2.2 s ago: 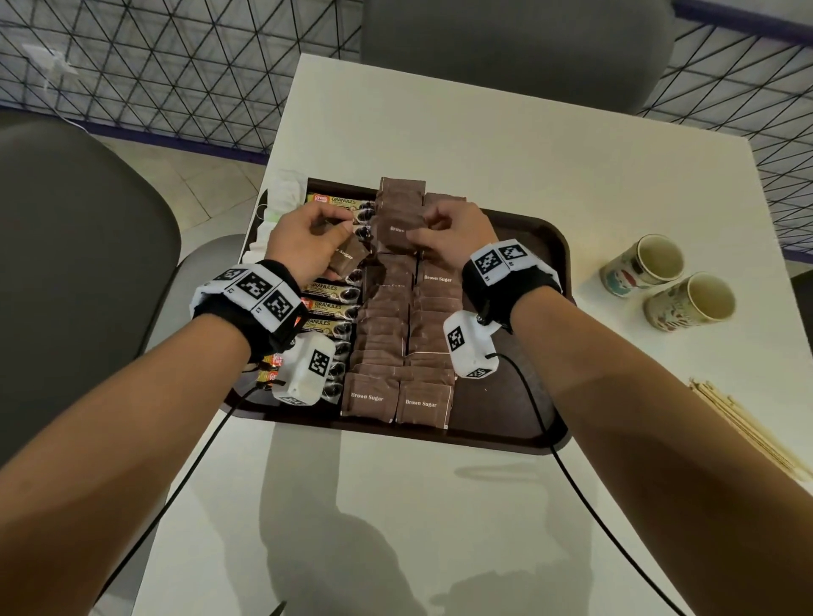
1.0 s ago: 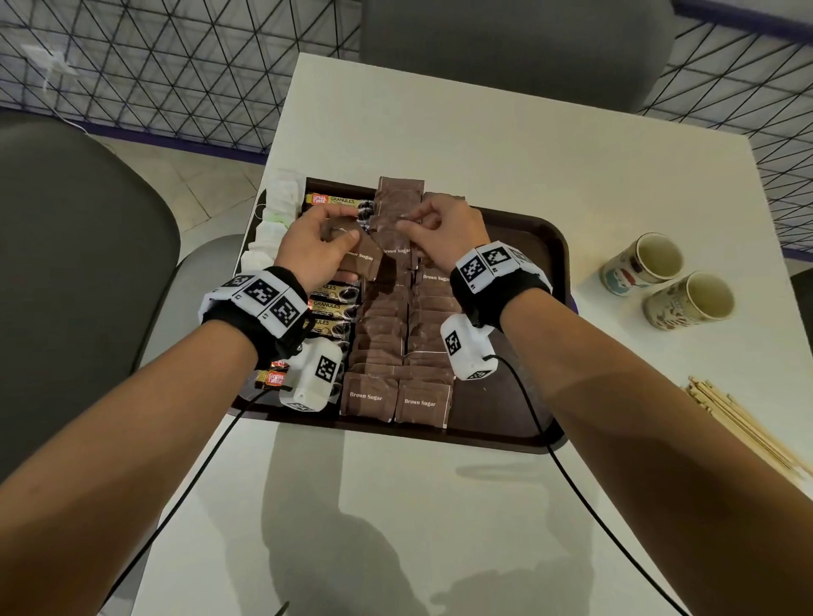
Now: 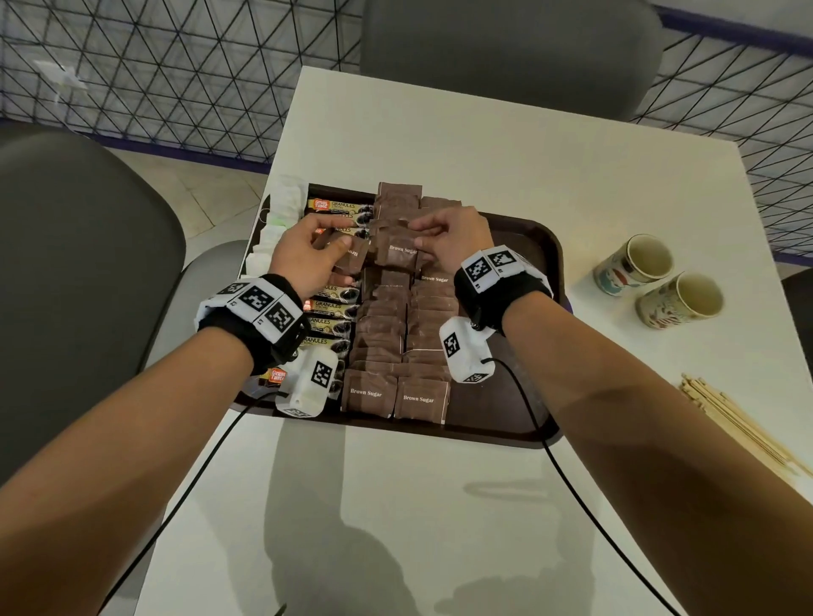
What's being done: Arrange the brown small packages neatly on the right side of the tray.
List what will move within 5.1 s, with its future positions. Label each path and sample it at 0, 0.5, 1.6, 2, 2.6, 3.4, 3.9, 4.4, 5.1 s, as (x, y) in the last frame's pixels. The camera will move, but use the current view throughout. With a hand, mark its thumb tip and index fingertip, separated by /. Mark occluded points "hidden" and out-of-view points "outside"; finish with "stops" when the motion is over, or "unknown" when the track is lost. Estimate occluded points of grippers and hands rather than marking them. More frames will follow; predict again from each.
brown sugar packet: (399, 249) (395, 268) (394, 271) hidden hidden hidden hidden hidden hidden
brown sugar packet: (351, 253) (350, 254) (358, 256) (377, 267) (381, 244) (383, 282) stops
left hand: (347, 236)/(349, 224) (345, 237)/(345, 224) (346, 245)/(349, 227) (368, 257)/(367, 232) (369, 246)/(367, 239) (363, 276)/(367, 265) (366, 276)/(368, 266) (376, 276)/(367, 251) (365, 235)/(366, 240)
right hand: (416, 242)/(410, 229) (410, 261)/(407, 250) (412, 250)/(414, 242) (376, 262)/(380, 253) (380, 255)/(384, 247) (408, 256)/(418, 257) (415, 263)/(411, 260) (423, 249)/(409, 243) (424, 245)/(410, 237)

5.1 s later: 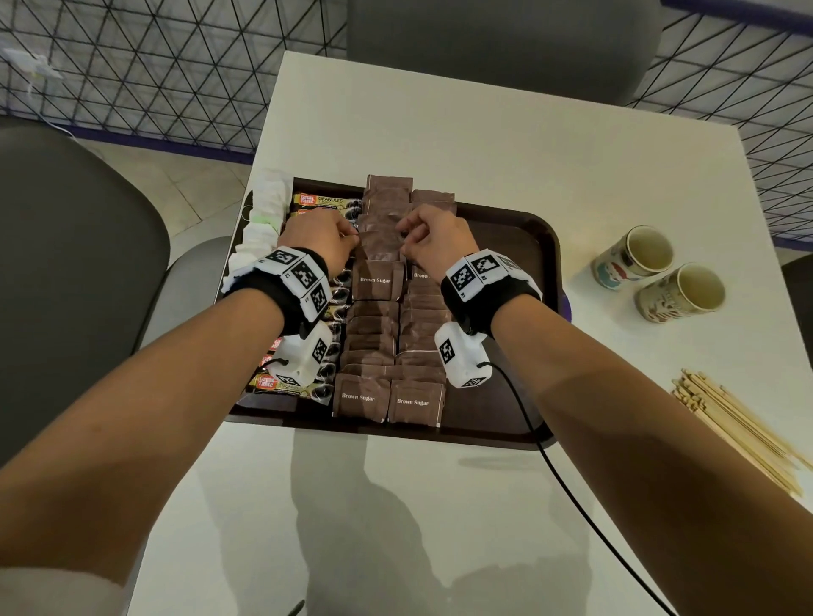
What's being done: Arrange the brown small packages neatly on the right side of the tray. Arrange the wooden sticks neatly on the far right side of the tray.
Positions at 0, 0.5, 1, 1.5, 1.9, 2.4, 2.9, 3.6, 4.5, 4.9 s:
large bundle of wooden sticks: (733, 431) (733, 431) (733, 431) (733, 431) (733, 431) (706, 452) (697, 452) (684, 432) (607, 359) (569, 342)
left hand: (354, 231)/(356, 236) (361, 224)/(363, 226) (359, 233)/(353, 225) (490, 327)/(474, 300) (658, 430)/(621, 396) (722, 446)/(657, 430) (703, 407)/(638, 403) (709, 398)/(665, 394) (618, 337)/(614, 336) (585, 320)/(577, 313)
right hand: (416, 241)/(401, 232) (411, 249)/(402, 236) (420, 239)/(418, 228) (512, 310)/(516, 292) (672, 410)/(688, 376) (729, 443)/(715, 420) (723, 429)/(697, 429) (688, 421)/(680, 408) (662, 424)/(639, 411) (657, 430)/(642, 431)

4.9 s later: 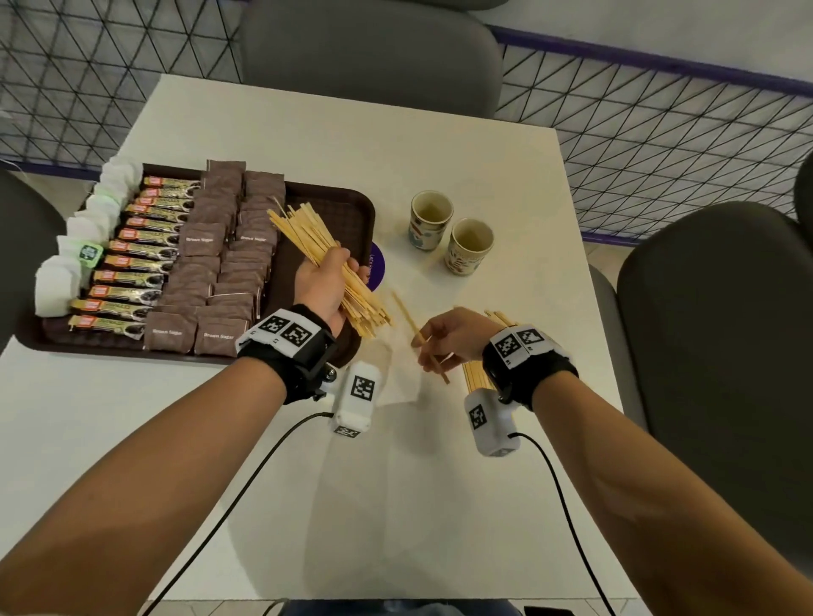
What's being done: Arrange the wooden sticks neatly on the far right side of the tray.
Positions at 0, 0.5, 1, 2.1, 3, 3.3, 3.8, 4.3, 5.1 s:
large bundle of wooden sticks: (329, 268) (316, 290) (286, 301) (211, 231) (226, 231) (235, 232) (266, 252) (310, 281) (305, 291)
left hand: (346, 251)/(344, 248) (349, 275)/(351, 283) (333, 281)/(329, 295) (273, 239)/(281, 253) (229, 193)/(223, 181) (274, 225)/(249, 188) (279, 219)/(264, 199) (325, 249)/(312, 225) (305, 281)/(292, 235)
right hand: (427, 349)/(411, 349) (343, 304)/(344, 300) (298, 213)/(287, 207) (248, 287)/(253, 292) (260, 288)/(269, 281) (272, 297)/(272, 284) (298, 292)/(310, 276) (308, 316)/(339, 277) (320, 299)/(349, 273)

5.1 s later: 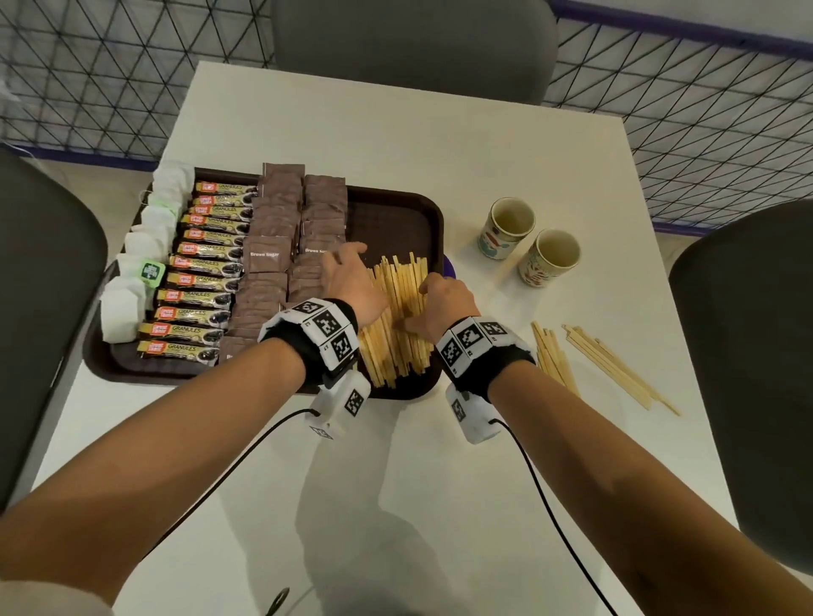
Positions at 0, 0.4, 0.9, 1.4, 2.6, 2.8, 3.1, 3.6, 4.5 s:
small bundle of wooden sticks: (591, 366) (591, 366) (591, 366) (591, 366) (591, 366) (591, 366) (591, 366) (591, 366) (591, 421)
left hand: (380, 299)/(362, 249) (384, 324)/(371, 282) (383, 329)/(359, 291) (382, 336)/(363, 288) (397, 345)/(373, 285) (394, 362)/(370, 292) (382, 385)/(371, 302) (396, 348)/(376, 289) (558, 387)/(541, 388)
right hand: (397, 320)/(423, 289) (408, 321)/(418, 299) (403, 324)/(418, 310) (396, 346)/(423, 307) (390, 326)/(404, 273) (401, 351)/(406, 268) (396, 354)/(401, 272) (434, 301)/(445, 273) (570, 399)/(559, 396)

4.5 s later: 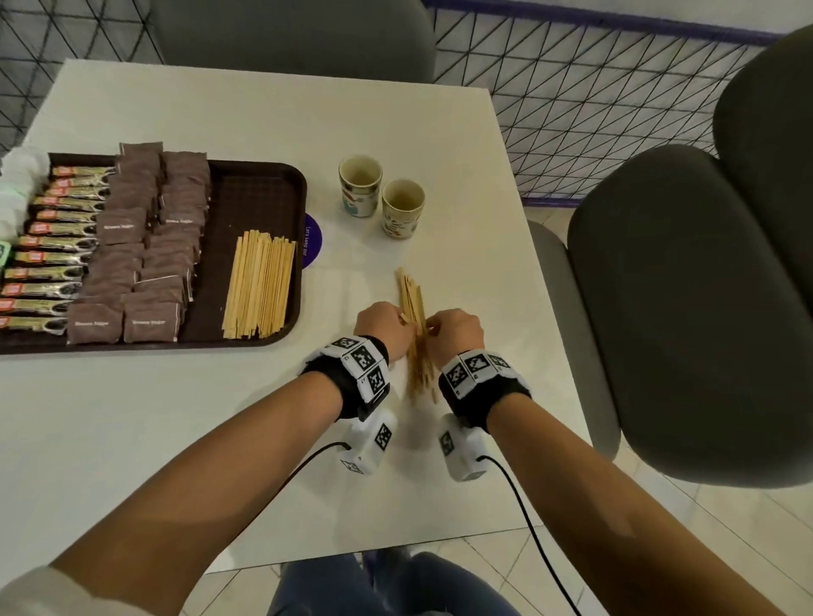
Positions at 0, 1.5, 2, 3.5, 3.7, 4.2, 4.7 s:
small bundle of wooden sticks: (417, 335) (325, 299) (289, 305) (74, 184) (74, 190) (110, 207) (179, 269)
left hand: (413, 321)/(404, 327) (346, 278)/(349, 287) (321, 284)/(327, 291) (137, 163)/(113, 150) (121, 154)/(131, 155) (156, 164)/(162, 164) (227, 228)/(225, 226)
right hand: (430, 333)/(425, 334) (393, 343)/(400, 337) (356, 295)/(361, 301) (182, 261)/(176, 268) (175, 259)/(170, 266) (172, 249)/(202, 260) (247, 260)/(255, 228)

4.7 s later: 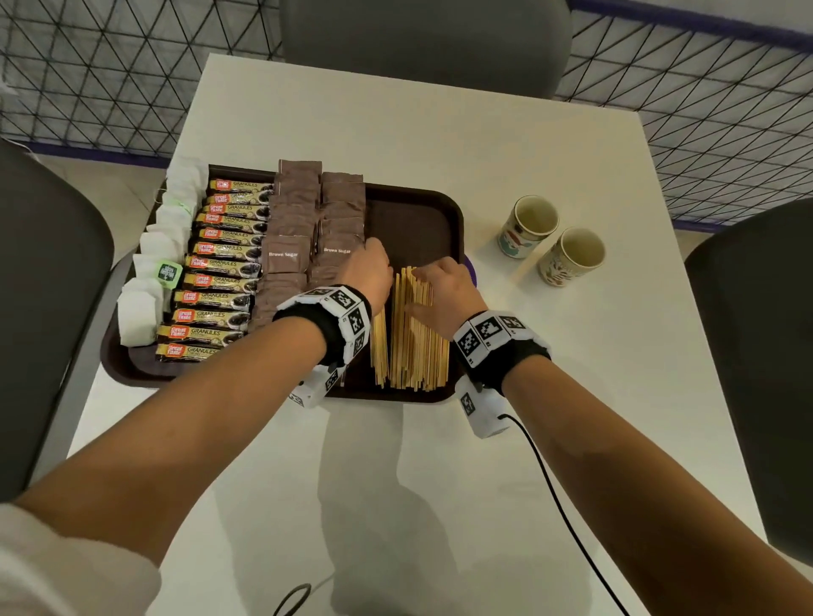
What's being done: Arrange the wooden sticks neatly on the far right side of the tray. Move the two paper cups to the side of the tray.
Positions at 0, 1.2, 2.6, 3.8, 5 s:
large bundle of wooden sticks: (419, 329) (404, 336) (407, 335) (416, 339) (416, 339)
small bundle of wooden sticks: (380, 328) (368, 344) (366, 343) hidden hidden
paper cup with blue and red print: (527, 226) (527, 226) (527, 226) (523, 225) (534, 259)
left hand: (388, 263)/(381, 258) (366, 306)/(366, 308) (385, 289)/(388, 264) (546, 248)/(516, 186) (450, 257)/(420, 213)
right hand: (409, 302)/(415, 265) (394, 299)/(373, 260) (419, 292)/(404, 260) (550, 262)/(606, 243) (488, 272)/(500, 231)

